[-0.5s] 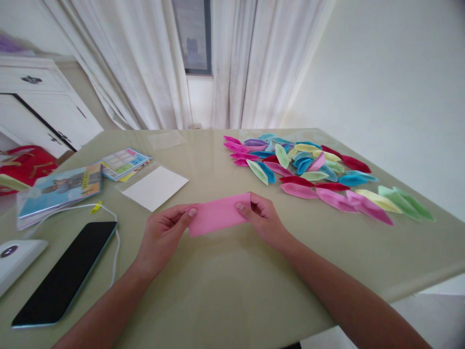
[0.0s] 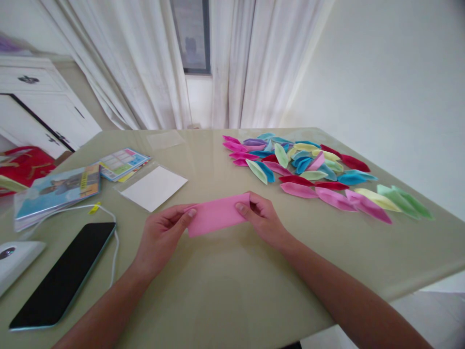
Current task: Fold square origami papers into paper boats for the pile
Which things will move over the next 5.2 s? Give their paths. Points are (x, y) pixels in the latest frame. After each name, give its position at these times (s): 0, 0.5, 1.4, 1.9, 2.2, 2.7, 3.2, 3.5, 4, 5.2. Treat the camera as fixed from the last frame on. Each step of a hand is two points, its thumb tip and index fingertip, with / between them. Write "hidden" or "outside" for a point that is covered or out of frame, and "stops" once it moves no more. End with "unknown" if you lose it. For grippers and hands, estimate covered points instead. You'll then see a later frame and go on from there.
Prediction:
pink origami paper: (219, 215) (219, 215) (221, 238) (227, 242) (226, 270) (228, 275) (224, 279) (232, 295) (206, 227) (223, 202)
left hand: (198, 210)/(200, 206) (199, 208)/(199, 209) (208, 233)/(213, 237) (223, 234)/(225, 248) (217, 232)/(221, 229) (217, 228)/(218, 227) (217, 230)/(220, 225) (225, 241)/(222, 247) (192, 207)/(188, 209) (207, 213)/(210, 210)
right hand: (236, 205)/(239, 211) (237, 203)/(239, 211) (233, 211)/(244, 222) (230, 221)/(234, 227) (222, 235)/(228, 244) (229, 224)/(232, 245) (221, 238)/(236, 256) (219, 252)/(241, 263) (234, 210)/(228, 208) (236, 199)/(237, 205)

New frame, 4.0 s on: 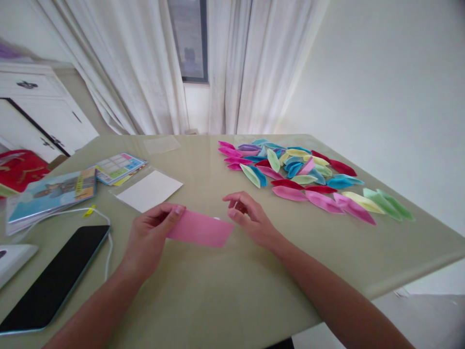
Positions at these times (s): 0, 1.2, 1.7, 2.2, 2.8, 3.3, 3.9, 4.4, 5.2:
pink origami paper: (199, 229) (216, 205) (213, 206) (219, 217) (207, 215) (207, 222) stops
left hand: (185, 210)/(182, 212) (200, 216)/(203, 213) (204, 221)/(204, 223) (215, 238)/(211, 242) (186, 222)/(195, 216) (197, 240)/(212, 232) (209, 246)/(209, 232) (208, 249)/(210, 225) (209, 250)/(211, 226)
right hand: (226, 212)/(221, 210) (228, 202)/(230, 208) (227, 204)/(230, 202) (212, 236)/(211, 220) (229, 224)/(216, 220) (219, 243)/(218, 245) (213, 236)/(221, 233) (217, 233)/(222, 233) (218, 231)/(223, 231)

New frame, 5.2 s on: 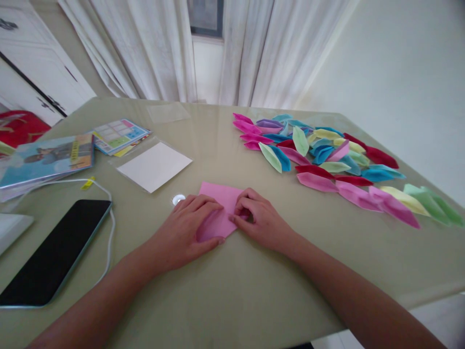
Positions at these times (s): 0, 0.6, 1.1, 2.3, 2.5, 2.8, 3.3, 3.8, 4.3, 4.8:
left hand: (222, 236)/(225, 211) (218, 226)/(225, 214) (217, 234)/(229, 219) (210, 219)/(214, 217) (210, 220)/(214, 217) (210, 220)/(217, 213) (209, 225)/(216, 225) (207, 227)/(215, 227) (204, 228)/(214, 226) (201, 230)/(219, 225)
right hand: (232, 217)/(238, 218) (233, 223)/(238, 220) (230, 228)/(231, 223) (243, 214)/(254, 220) (243, 214)/(250, 218) stops

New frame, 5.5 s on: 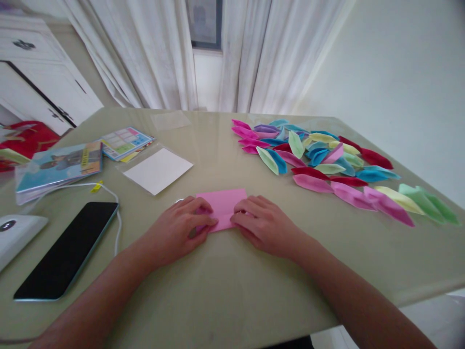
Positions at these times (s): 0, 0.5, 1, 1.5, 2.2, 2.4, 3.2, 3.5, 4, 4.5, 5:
left hand: (207, 227)/(218, 225) (212, 226)/(218, 224) (201, 226)/(220, 223) (221, 239)/(231, 225) (214, 222)/(220, 215) (216, 222)/(220, 213) (214, 216)/(220, 213) (213, 219)/(219, 214) (209, 218)/(216, 214) (215, 226)/(220, 213) (231, 248)/(226, 219)
right hand: (236, 224)/(233, 223) (237, 233)/(240, 236) (247, 221)/(253, 219) (239, 224)/(234, 217) (234, 235)/(228, 212) (239, 223)/(229, 212) (240, 213)/(242, 214) (242, 207)/(244, 211) (241, 207)/(248, 207) (246, 207)/(249, 207) (247, 208)/(249, 207)

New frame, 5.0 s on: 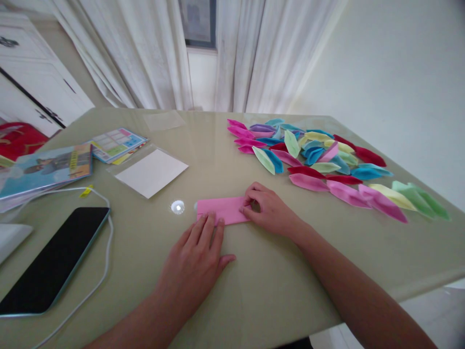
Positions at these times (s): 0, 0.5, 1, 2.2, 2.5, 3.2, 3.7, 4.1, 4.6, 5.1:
pink origami paper: (225, 211) (224, 211) (225, 210) (225, 207) (225, 210) (226, 208) (227, 208) (224, 207) (224, 218) (210, 205)
left hand: (228, 251)/(222, 221) (230, 251)/(223, 221) (230, 253)/(229, 220) (227, 252)/(228, 221) (225, 253)/(227, 221) (210, 219)/(211, 201) (206, 218)/(210, 222) (207, 223)/(211, 219) (205, 222)/(215, 213) (203, 219)/(213, 205)
right hand: (243, 209)/(245, 208) (245, 208)/(246, 209) (247, 208)/(251, 210) (234, 234)/(230, 228) (245, 229)/(246, 233) (235, 214)/(243, 211) (241, 197)/(242, 207) (238, 211)/(237, 201) (244, 201)/(239, 192) (241, 211)/(228, 207)

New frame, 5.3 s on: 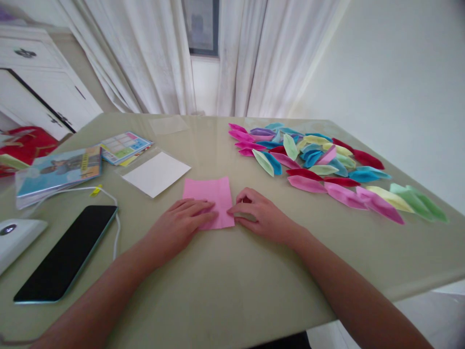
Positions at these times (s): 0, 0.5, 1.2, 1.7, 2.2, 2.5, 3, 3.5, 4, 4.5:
pink origami paper: (209, 203) (211, 205) (211, 206) (212, 206) (212, 205) (212, 205) (211, 205) (213, 205) (215, 203) (219, 195)
left hand: (198, 219)/(218, 213) (208, 231)/(224, 231) (208, 234)/(226, 239) (207, 235)/(226, 240) (209, 236)/(225, 240) (209, 235)/(224, 239) (209, 235)/(227, 233) (201, 237)/(228, 237) (200, 229)/(223, 230) (206, 220)/(209, 214)
right hand: (236, 218)/(227, 216) (230, 222)/(232, 222) (232, 228)/(231, 228) (229, 225)/(233, 223) (227, 222)/(232, 220) (228, 222)/(232, 221) (229, 221)/(231, 218) (236, 216)/(239, 206) (235, 215)/(229, 211) (230, 224)/(227, 217)

